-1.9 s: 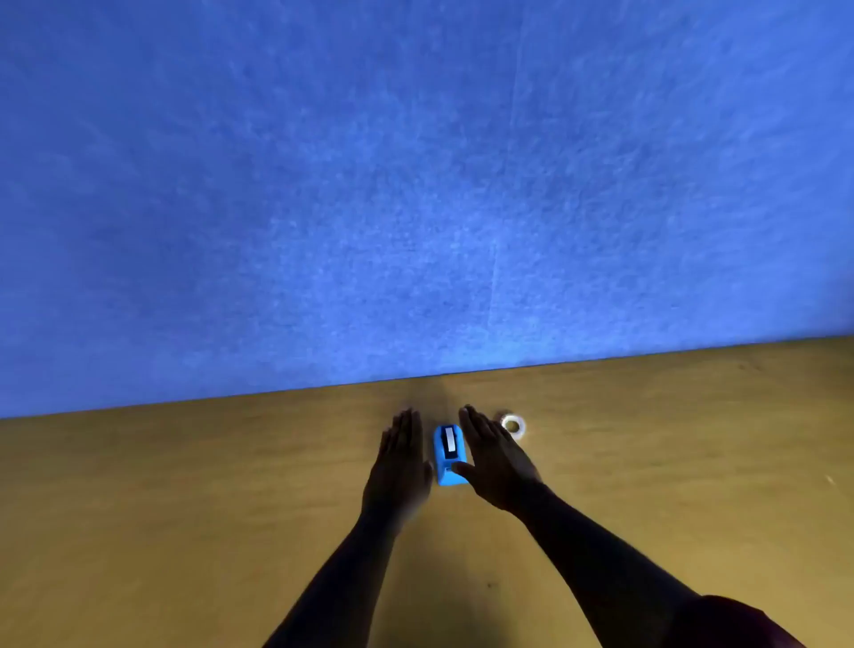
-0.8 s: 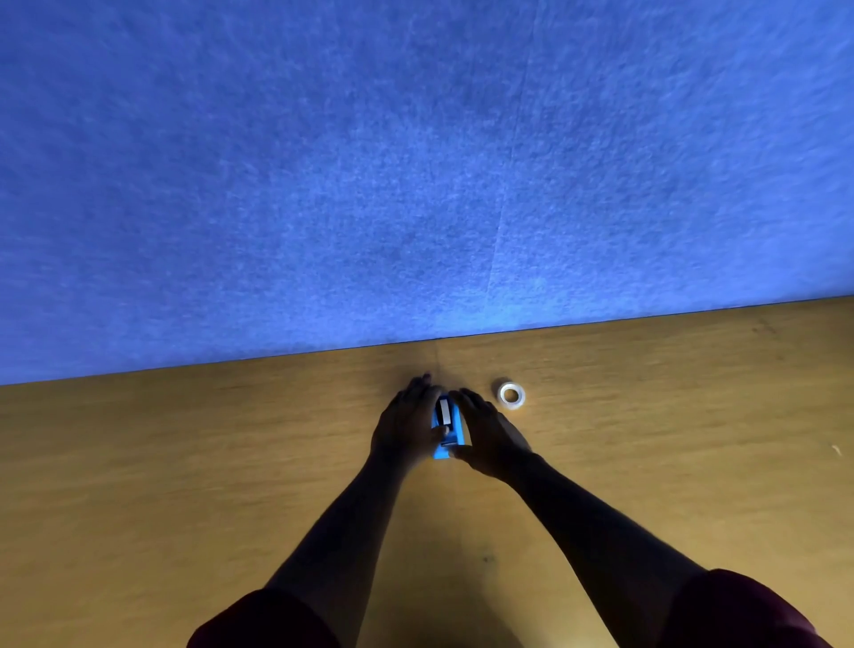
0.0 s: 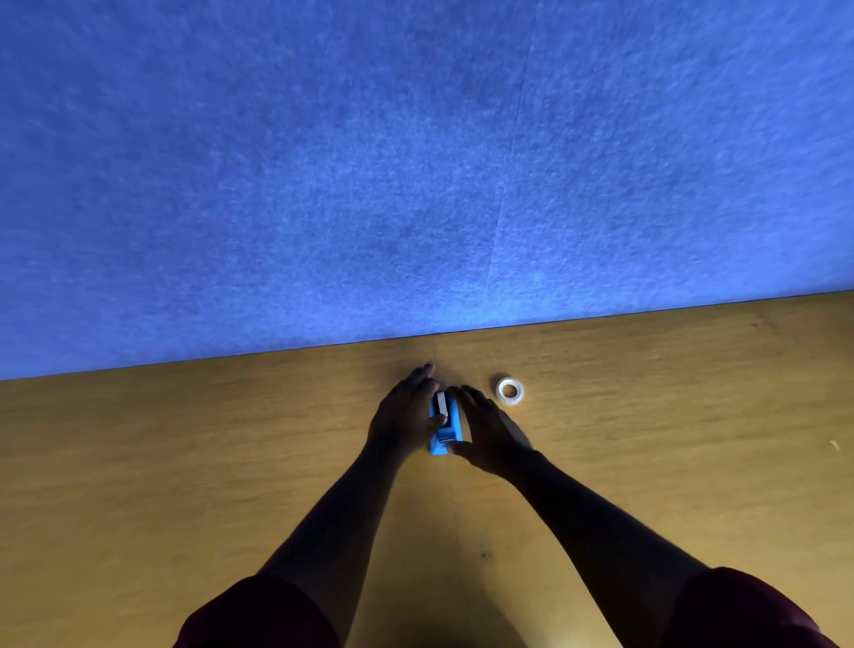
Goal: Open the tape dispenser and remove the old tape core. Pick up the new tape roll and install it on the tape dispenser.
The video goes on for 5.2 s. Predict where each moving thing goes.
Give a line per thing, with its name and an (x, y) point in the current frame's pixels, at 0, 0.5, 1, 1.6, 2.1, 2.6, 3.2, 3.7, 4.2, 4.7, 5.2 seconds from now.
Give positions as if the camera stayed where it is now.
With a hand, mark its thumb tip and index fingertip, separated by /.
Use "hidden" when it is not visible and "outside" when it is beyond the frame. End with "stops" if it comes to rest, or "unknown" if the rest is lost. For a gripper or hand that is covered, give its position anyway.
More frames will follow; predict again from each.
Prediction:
thin white tape core: (442, 405) (441, 407) (448, 414) (453, 409) (437, 408) (443, 392) (442, 362) stops
black dispenser spindle: hidden hidden (453, 414) (446, 409) (432, 408) (432, 401) (426, 406) stops
left hand: (444, 415)/(439, 382) (444, 419)/(435, 388) (454, 429)/(447, 397) (449, 421)/(443, 401) (440, 421)/(434, 407) (430, 408)/(426, 397) (425, 413)/(419, 401) stops
right hand: (448, 447)/(449, 386) (446, 450)/(448, 386) (448, 428)/(449, 397) (447, 423)/(450, 405) (436, 423)/(438, 400) (439, 402)/(442, 384) (445, 378)/(437, 349) (443, 376)/(436, 358) (464, 383)/(457, 343) (513, 416)/(515, 369) (512, 412)/(506, 378)

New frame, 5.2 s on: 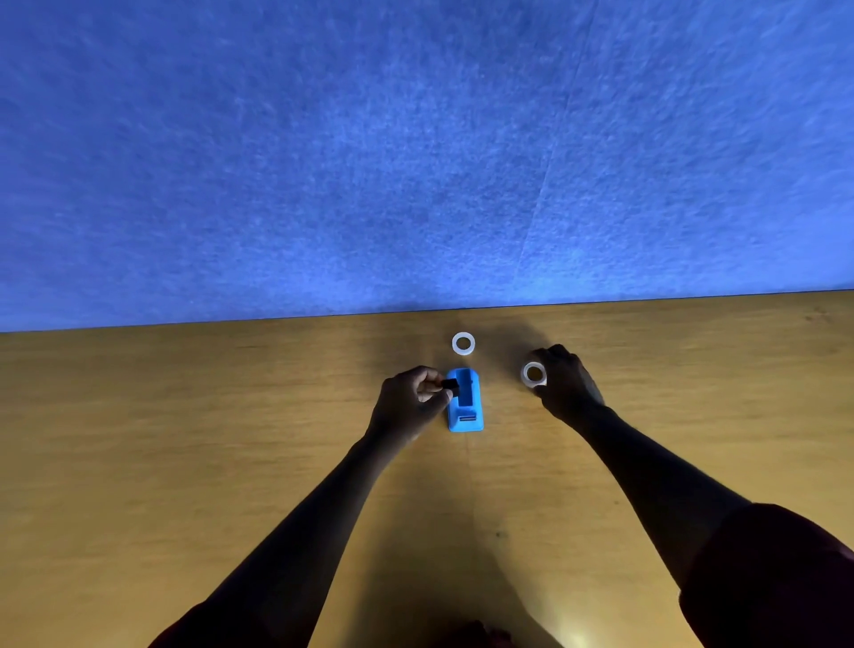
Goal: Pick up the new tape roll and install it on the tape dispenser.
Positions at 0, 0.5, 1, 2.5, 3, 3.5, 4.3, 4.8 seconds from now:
black dispenser spindle: (450, 385) (454, 387) (464, 390) (484, 391) (482, 389) hidden hidden hidden
full roll of clear tape: (534, 374) (503, 382) (481, 401) (478, 394) (475, 390) (462, 378) stops
left hand: (448, 392)/(443, 381) (454, 398)/(449, 384) (465, 405)/(465, 389) (466, 398)/(469, 379) (482, 410)/(474, 371) (468, 397)/(463, 361) stops
right hand: (537, 395)/(533, 360) (502, 400)/(503, 356) (482, 420)/(479, 375) (480, 416)/(479, 375) (474, 415)/(479, 372) (495, 438)/(504, 382) (503, 446)/(506, 387) (503, 445)/(508, 386)

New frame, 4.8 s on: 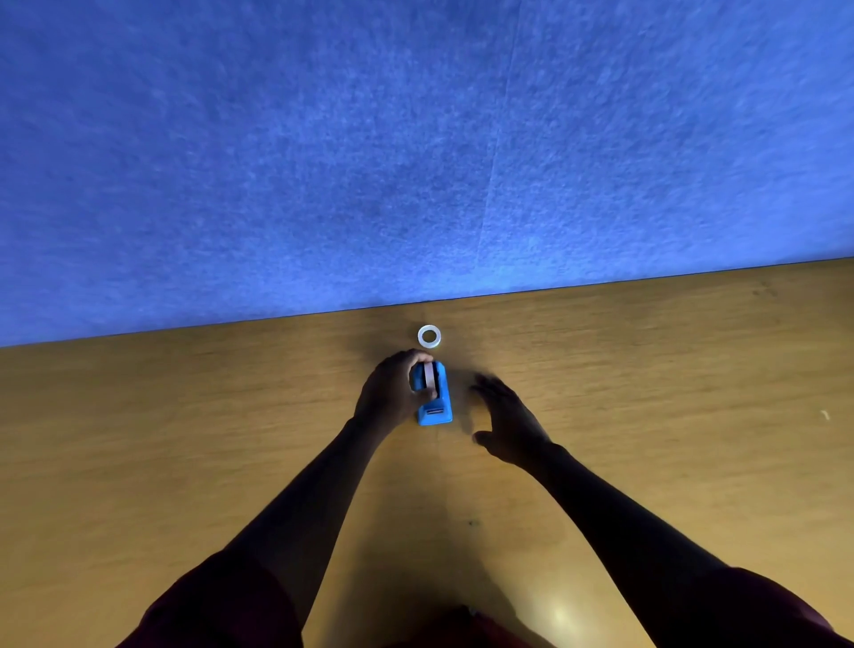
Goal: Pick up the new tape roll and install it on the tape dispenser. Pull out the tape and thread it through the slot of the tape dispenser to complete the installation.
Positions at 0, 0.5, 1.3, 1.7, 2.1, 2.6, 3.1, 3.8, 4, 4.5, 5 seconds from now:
left hand: (434, 394)/(430, 359) (425, 386)/(411, 352) (432, 427)/(417, 353) stops
right hand: (473, 434)/(475, 376) (474, 435)/(475, 378) (442, 387)/(441, 368) (432, 382)/(429, 367) (434, 381)/(428, 372) (431, 389)/(429, 368) (431, 382)/(429, 368) (431, 379)/(429, 373) (430, 380)/(430, 372) (429, 382)/(431, 373) (429, 388)/(432, 368)

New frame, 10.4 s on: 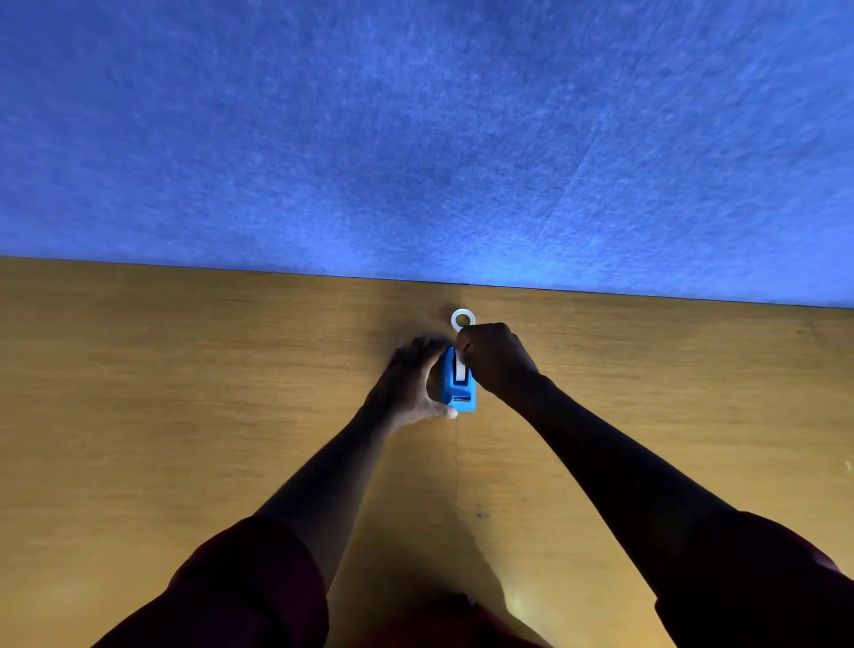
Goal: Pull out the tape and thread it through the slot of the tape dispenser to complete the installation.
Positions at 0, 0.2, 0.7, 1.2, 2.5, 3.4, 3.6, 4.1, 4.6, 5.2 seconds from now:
right hand: (463, 353)/(463, 353) (464, 354)/(463, 353) (461, 364)/(460, 351) (462, 353)/(463, 353) (465, 370)/(467, 367) (474, 389)/(474, 388) (474, 389)/(474, 394) (475, 404)/(473, 405) (471, 410)/(470, 411) (468, 426)/(461, 407)

